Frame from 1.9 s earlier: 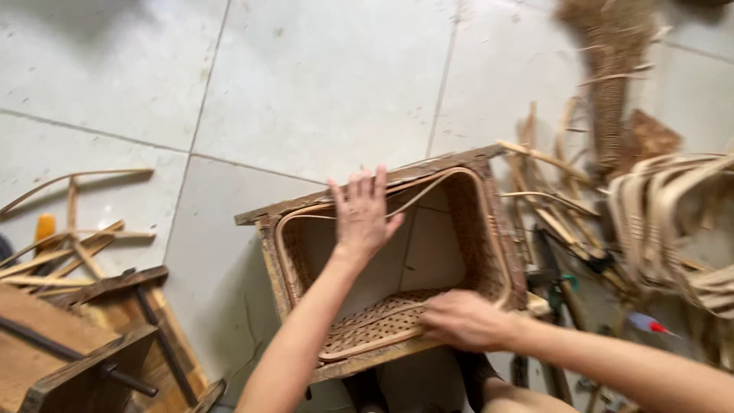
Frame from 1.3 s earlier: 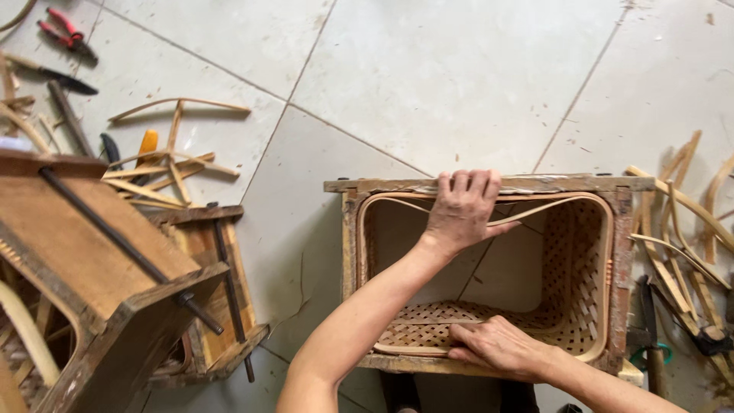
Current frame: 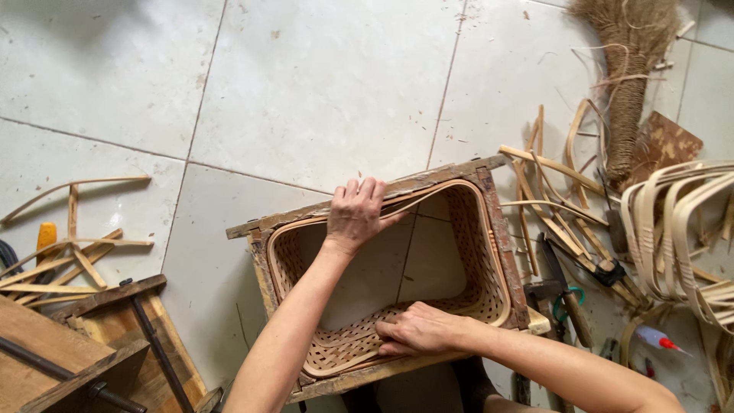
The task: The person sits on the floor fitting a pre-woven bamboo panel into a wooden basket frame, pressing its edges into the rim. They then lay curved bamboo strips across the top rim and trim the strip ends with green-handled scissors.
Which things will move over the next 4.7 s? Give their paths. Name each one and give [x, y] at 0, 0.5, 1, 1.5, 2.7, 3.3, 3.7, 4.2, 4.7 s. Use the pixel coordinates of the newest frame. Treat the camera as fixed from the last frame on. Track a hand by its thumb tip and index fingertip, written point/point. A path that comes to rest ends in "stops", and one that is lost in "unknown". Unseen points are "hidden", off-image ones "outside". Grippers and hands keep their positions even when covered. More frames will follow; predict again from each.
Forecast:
wooden frame with woven bamboo panel: [388, 279] [367, 290] [366, 289] [366, 292] [388, 286] [378, 279] [365, 259] [364, 202] [384, 265]
curved bamboo strip: hidden hidden hidden hidden hidden hidden [526, 237] [622, 282] outside
left hand: [407, 213]/[374, 186] [416, 357]/[411, 340] [405, 246]/[392, 220] [397, 366]/[395, 361] [403, 220]/[367, 195] [409, 331]/[406, 284] [364, 348]/[379, 307] [426, 306]/[419, 259] [457, 375]/[438, 344]
right hand: [381, 351]/[395, 335] [491, 326]/[498, 322] [490, 328]/[500, 318] [496, 344]/[501, 312] [389, 358]/[399, 344] [501, 265]/[494, 266] [521, 272]/[531, 266] [652, 303]/[660, 295] outside

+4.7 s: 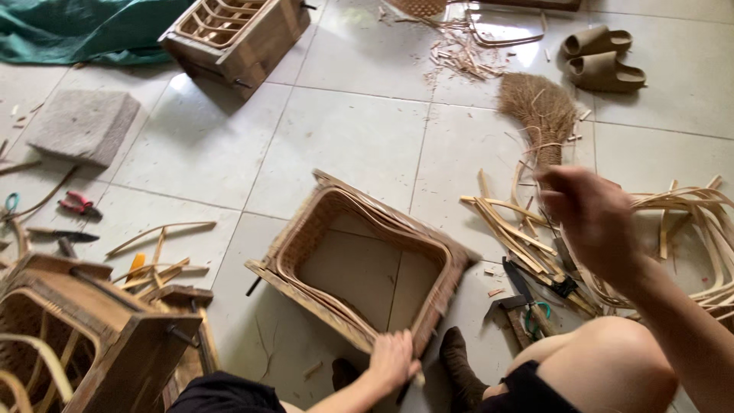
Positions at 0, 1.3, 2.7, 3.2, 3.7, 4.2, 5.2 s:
wooden frame with woven bamboo panel: [361, 275] [365, 290] stops
curved bamboo strip: [541, 189] [393, 257] [371, 255] [301, 288] [311, 285] [309, 285] [327, 283]
left hand: [422, 368]/[404, 338] [436, 301]/[438, 299] [419, 291]/[423, 289] [360, 294]/[364, 289] [367, 292]/[372, 289] [367, 293]/[370, 290] [386, 297]/[388, 295]
right hand: [546, 196]/[548, 182] [350, 232]/[353, 215] [336, 219]/[337, 229] [325, 232]/[322, 237] [321, 233]/[322, 239] [323, 234]/[322, 242] [319, 221]/[326, 231]

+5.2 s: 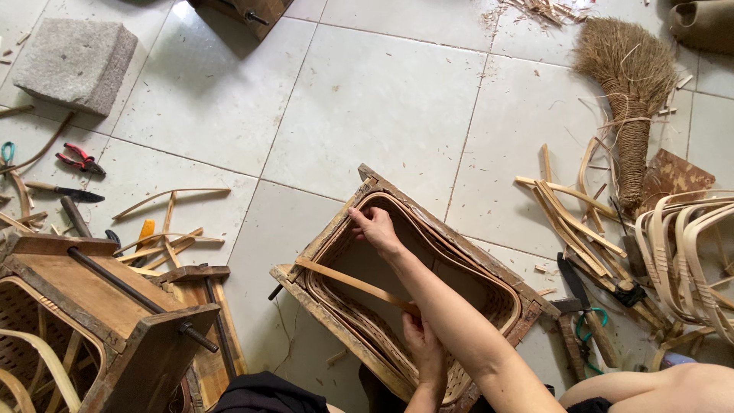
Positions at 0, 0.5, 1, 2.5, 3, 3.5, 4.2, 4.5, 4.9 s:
curved bamboo strip: [358, 285] [356, 285] [372, 295] [455, 274] [455, 277] [423, 260] [435, 256] [432, 266] [436, 257]
left hand: [426, 309]/[426, 302] [422, 307]/[423, 301] [439, 329]/[434, 317] [497, 331]/[502, 327] [498, 333]/[501, 323] [469, 308]/[465, 289] [476, 292]/[475, 294] [477, 317]/[473, 326] [452, 377]/[447, 365]
right hand: [349, 209]/[355, 219] [353, 217]/[349, 220] [353, 221]/[347, 222] [395, 208]/[411, 214] [391, 217]/[402, 218] [384, 240]/[381, 222] [414, 232]/[405, 210] [594, 211]/[595, 209] [585, 256]/[593, 254]

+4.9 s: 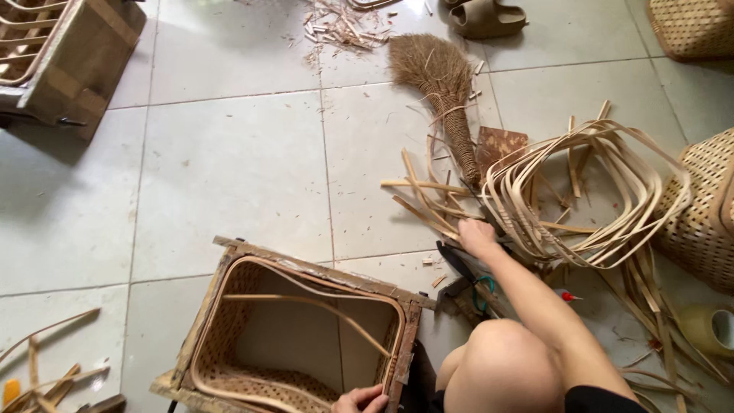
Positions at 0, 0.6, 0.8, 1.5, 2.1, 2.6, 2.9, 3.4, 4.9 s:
wooden frame with woven bamboo panel: [298, 335] [298, 335] [298, 335] [298, 335] [298, 335] [298, 335] [298, 335] [298, 335] [298, 234]
curved bamboo strip: [442, 216] [461, 179] [450, 207] [306, 327] [298, 320] [300, 323] [297, 325] [316, 324] [288, 234]
left hand: [386, 391]/[381, 381] [392, 363]/[383, 343] [384, 355]/[356, 329] [383, 360]/[383, 347] [356, 343]/[340, 329] [353, 342]/[322, 327] [353, 344]/[320, 327] [314, 333]/[313, 309] [233, 314]/[237, 312]
right hand: [456, 232]/[462, 228] [482, 183]/[480, 187] [442, 191]/[441, 190] [240, 323]/[253, 313] [271, 312]/[259, 298] [265, 313]/[263, 309] [263, 317]/[260, 313] [297, 322]/[277, 300] [321, 291]/[312, 280]

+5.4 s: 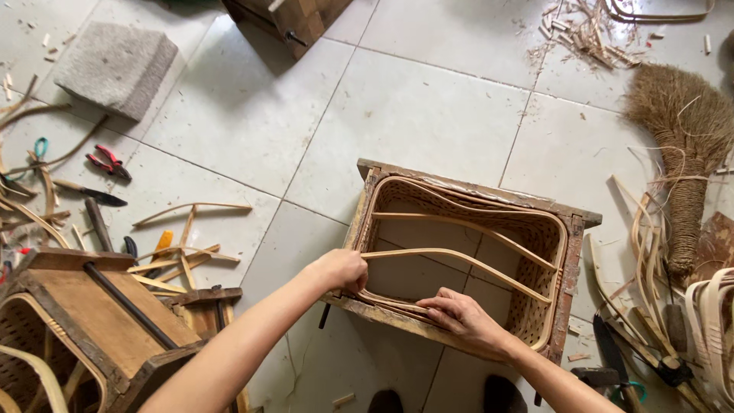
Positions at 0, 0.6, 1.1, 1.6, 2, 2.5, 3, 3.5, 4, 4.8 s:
wooden frame with woven bamboo panel: [462, 258] [462, 263] [457, 272] [459, 319] stops
green-handled scissors: [625, 392] [625, 392] [625, 392] [625, 392] [625, 392] [625, 392] [625, 392] outside outside [648, 398]
black-bladed knife: [611, 353] [611, 353] [611, 353] [611, 353] [621, 364] [657, 408] outside outside stops
left hand: [353, 289]/[358, 285] [352, 294]/[356, 289] [350, 329]/[369, 303] [352, 395]/[359, 368] [352, 378]/[348, 353] outside/[447, 383] outside/[462, 385] [420, 396]/[442, 364] [501, 401]/[518, 379] outside/[546, 391]
right hand: [430, 312]/[419, 305] [432, 315]/[420, 310] [593, 346]/[587, 329] outside/[630, 406] [604, 356]/[621, 347] [642, 399]/[652, 387] outside outside outside [611, 378]/[618, 376]

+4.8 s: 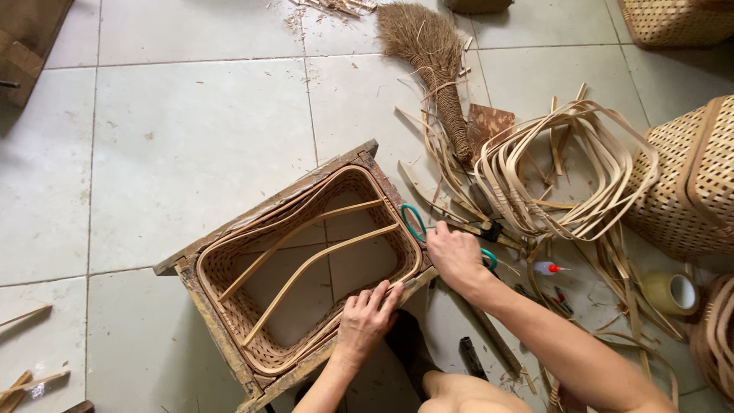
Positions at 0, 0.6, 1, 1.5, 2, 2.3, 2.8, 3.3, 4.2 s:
green-handled scissors: [442, 241] [444, 245] [449, 243] [440, 261] [433, 266] [440, 253] [384, 148] [370, 150] [365, 133]
left hand: [390, 312]/[399, 281] [384, 308]/[398, 281] [383, 308]/[397, 280] [387, 308]/[396, 278] [385, 305]/[396, 277] [390, 307]/[391, 275] [302, 208]/[300, 192] stops
right hand: [440, 245]/[443, 241] [435, 246]/[442, 243] [433, 250]/[443, 245] [432, 270]/[446, 269] [431, 273]/[443, 271] [433, 265]/[443, 258] [381, 159]/[384, 160] [376, 161]/[380, 160] [366, 148]/[372, 145]

